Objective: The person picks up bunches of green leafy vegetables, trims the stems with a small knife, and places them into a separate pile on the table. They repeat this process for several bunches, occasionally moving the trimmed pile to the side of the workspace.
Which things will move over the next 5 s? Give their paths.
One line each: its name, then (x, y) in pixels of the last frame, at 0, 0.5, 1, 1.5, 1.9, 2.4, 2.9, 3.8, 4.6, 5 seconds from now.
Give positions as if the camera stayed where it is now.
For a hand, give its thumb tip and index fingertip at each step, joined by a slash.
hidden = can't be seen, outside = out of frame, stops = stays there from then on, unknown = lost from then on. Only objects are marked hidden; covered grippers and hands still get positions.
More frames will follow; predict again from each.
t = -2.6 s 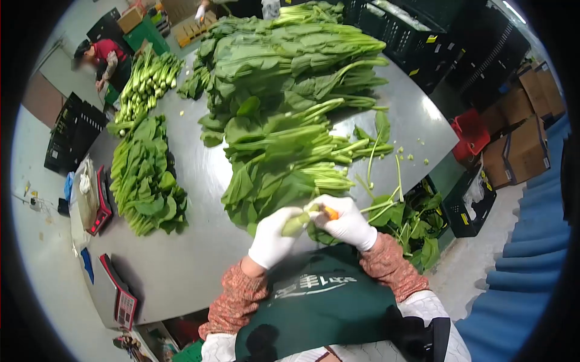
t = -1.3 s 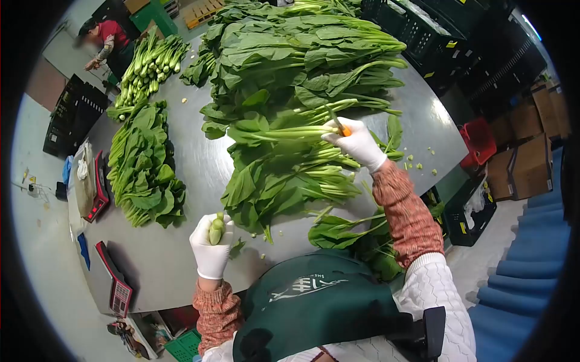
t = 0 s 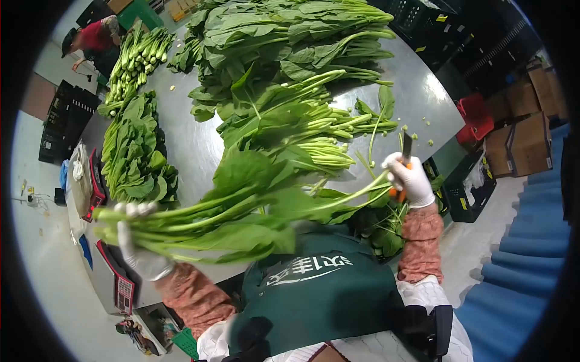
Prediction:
small orange-handled knife: (404, 161) (358, 157) (382, 142) (347, 146) (370, 163) (358, 157) (348, 141) (409, 110) (316, 179) (319, 185)
bunch of leafy greens: (199, 222) (179, 227) (186, 221) (231, 206) (257, 193) (238, 214) (200, 215) (164, 227) (262, 206) (278, 207)
left hand: (126, 225)/(125, 201) (158, 220)/(153, 210) (180, 212)/(173, 205) (244, 199)/(238, 188) (267, 192)/(262, 176) (246, 210)/(239, 190) (202, 208)/(187, 192) (173, 217)/(159, 201) (280, 233)/(277, 212) (286, 230)/(287, 207)
right hand: (387, 162)/(382, 168) (354, 161)/(356, 154) (365, 142)/(369, 138) (322, 153)/(324, 149) (338, 169)/(335, 162) (346, 154)/(342, 142) (337, 146)/(338, 149) (377, 112)/(372, 90) (310, 170)/(299, 153) (295, 190)/(300, 177)

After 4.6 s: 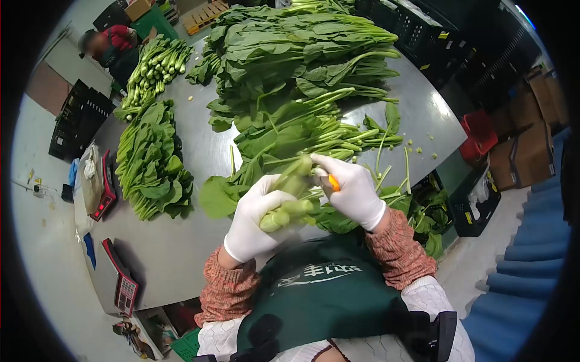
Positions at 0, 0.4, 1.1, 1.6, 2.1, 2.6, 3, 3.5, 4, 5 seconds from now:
small orange-handled knife: (331, 180) (334, 182) (336, 157) (353, 174) (442, 102) (366, 126) (338, 163) (349, 160) (314, 178) (396, 140)
bunch of leafy greens: (283, 201) (296, 201) (288, 185) (201, 209) (189, 214) (237, 206) (266, 198) (270, 200) (282, 204) (174, 248)
left hand: (298, 226)/(297, 205) (304, 224)/(306, 201) (309, 198)/(285, 153) (189, 192)/(170, 171) (190, 206)/(166, 182) (243, 210)/(229, 184) (277, 226)/(270, 189) (283, 230)/(279, 191) (300, 233)/(295, 191) (129, 240)/(118, 224)
right hand: (325, 172)/(316, 157) (314, 186)/(318, 174) (309, 157)/(311, 155) (349, 176)/(351, 169) (411, 82)/(402, 81) (335, 117)/(334, 110) (311, 165)/(305, 145) (322, 169)/(320, 158) (287, 178)/(300, 168) (382, 136)/(385, 143)

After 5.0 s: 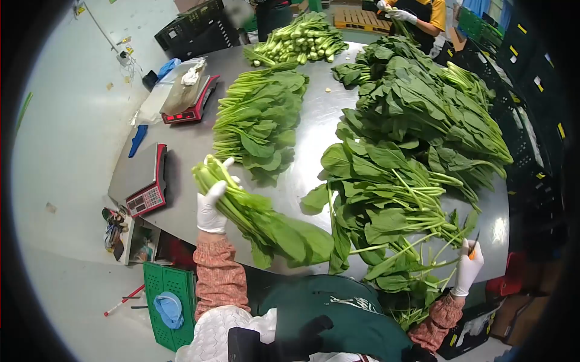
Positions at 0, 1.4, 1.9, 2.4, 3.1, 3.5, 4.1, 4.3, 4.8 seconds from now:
small orange-handled knife: (472, 251) (467, 260) (443, 211) (437, 231) (419, 255) (410, 248) (416, 245) (438, 219) (445, 227)
bunch of leafy greens: (258, 217) (254, 146) stops
bunch of leafy greens: hidden hidden (410, 194) (391, 200) (379, 240) (380, 243) (366, 237) (373, 236) (391, 238)
left hand: (222, 182)/(213, 156) (223, 109)/(230, 113) (340, 187)/(343, 187) (389, 224)/(395, 218) (389, 243)/(389, 233) (388, 243)/(387, 234) (372, 222)/(373, 217) (381, 231)/(380, 223) (394, 226)/(407, 215)
right hand: (466, 242)/(464, 248) (463, 265)/(469, 261) (439, 213)/(444, 203) (427, 227)/(429, 223) (409, 252)/(418, 233) (402, 243)/(403, 233) (411, 242)/(414, 239) (431, 213)/(432, 217) (431, 218)/(434, 219)

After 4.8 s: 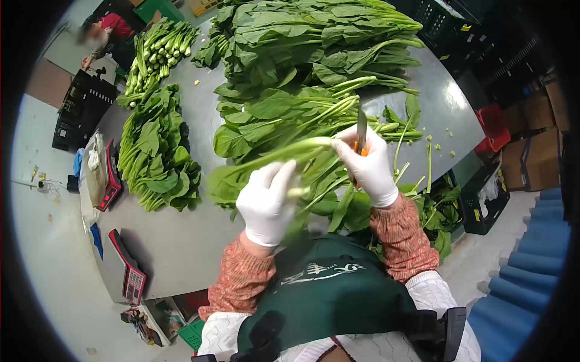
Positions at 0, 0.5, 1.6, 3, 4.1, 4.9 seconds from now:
small orange-handled knife: (361, 143) (335, 185) (351, 193) (372, 144) (374, 177) (374, 173)
bunch of leafy greens: (295, 199) (304, 199) (276, 208) (273, 190) (317, 194) (237, 200)
left hand: (293, 182)/(293, 165) (298, 202)/(296, 184) (271, 199)/(271, 184) (289, 179)/(289, 171) (311, 193)/(313, 178) (228, 187)/(222, 181)
right hand: (334, 145)/(340, 143) (333, 189)/(330, 169) (340, 196)/(343, 192) (358, 136)/(359, 143) (360, 172)/(351, 165) (372, 181)/(377, 169)

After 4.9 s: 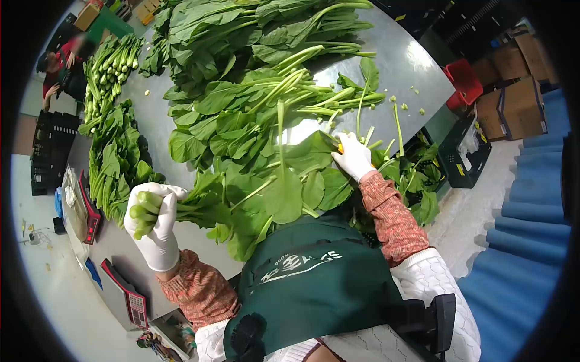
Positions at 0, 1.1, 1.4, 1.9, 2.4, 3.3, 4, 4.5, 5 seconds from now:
small orange-handled knife: (337, 146) (410, 95) (317, 143) (302, 157) (295, 157) (372, 133) (346, 132) (323, 134) (243, 178)
bunch of leafy greens: (181, 208) (175, 206) (258, 164) (255, 179) (248, 182) (136, 245) (100, 171) (114, 163) (114, 163)
left hand: (169, 197)/(163, 192) (185, 192)/(175, 183) (256, 178)/(238, 139) (254, 191)/(244, 168) (250, 196)/(243, 169) (110, 276)/(107, 268) (82, 213)/(86, 206) (91, 206)/(93, 203) (176, 195)/(175, 188)
right hand: (336, 154)/(339, 141) (361, 95)/(369, 66) (270, 154)/(271, 121) (295, 150)/(282, 123) (263, 183)/(261, 163) (358, 121)/(357, 115) (332, 123)/(333, 118) (309, 136)/(309, 123) (245, 182)/(234, 163)

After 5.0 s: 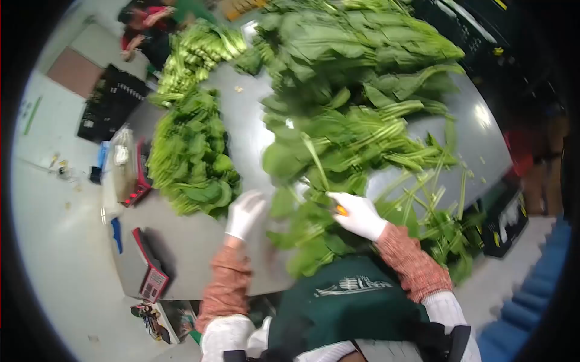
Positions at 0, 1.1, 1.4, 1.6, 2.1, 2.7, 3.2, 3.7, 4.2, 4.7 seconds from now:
small orange-handled knife: (338, 208) (386, 189) (403, 185) (399, 184) (401, 197) (427, 194) (410, 213) (392, 228) (407, 171) (393, 201)
single leafy stalk: hidden hidden hidden hidden (356, 202) (359, 188) (366, 203) (354, 226) (364, 253) (364, 253)
left hand: (261, 202)/(259, 195) (324, 220)/(312, 205) (316, 223)/(304, 207) (321, 225)/(310, 206) (325, 228)/(315, 211) (325, 228)/(317, 211) (359, 227)/(368, 205) (350, 225)/(353, 216) (363, 247)/(363, 222) (355, 242)/(352, 221)
right hand: (339, 212)/(334, 192) (381, 196)/(385, 185) (397, 189)/(394, 176) (400, 187)/(396, 174) (401, 200)/(401, 191) (414, 186)/(414, 186) (387, 216)/(387, 212) (381, 223)/(377, 210) (400, 173)/(399, 169) (389, 201)/(390, 198)

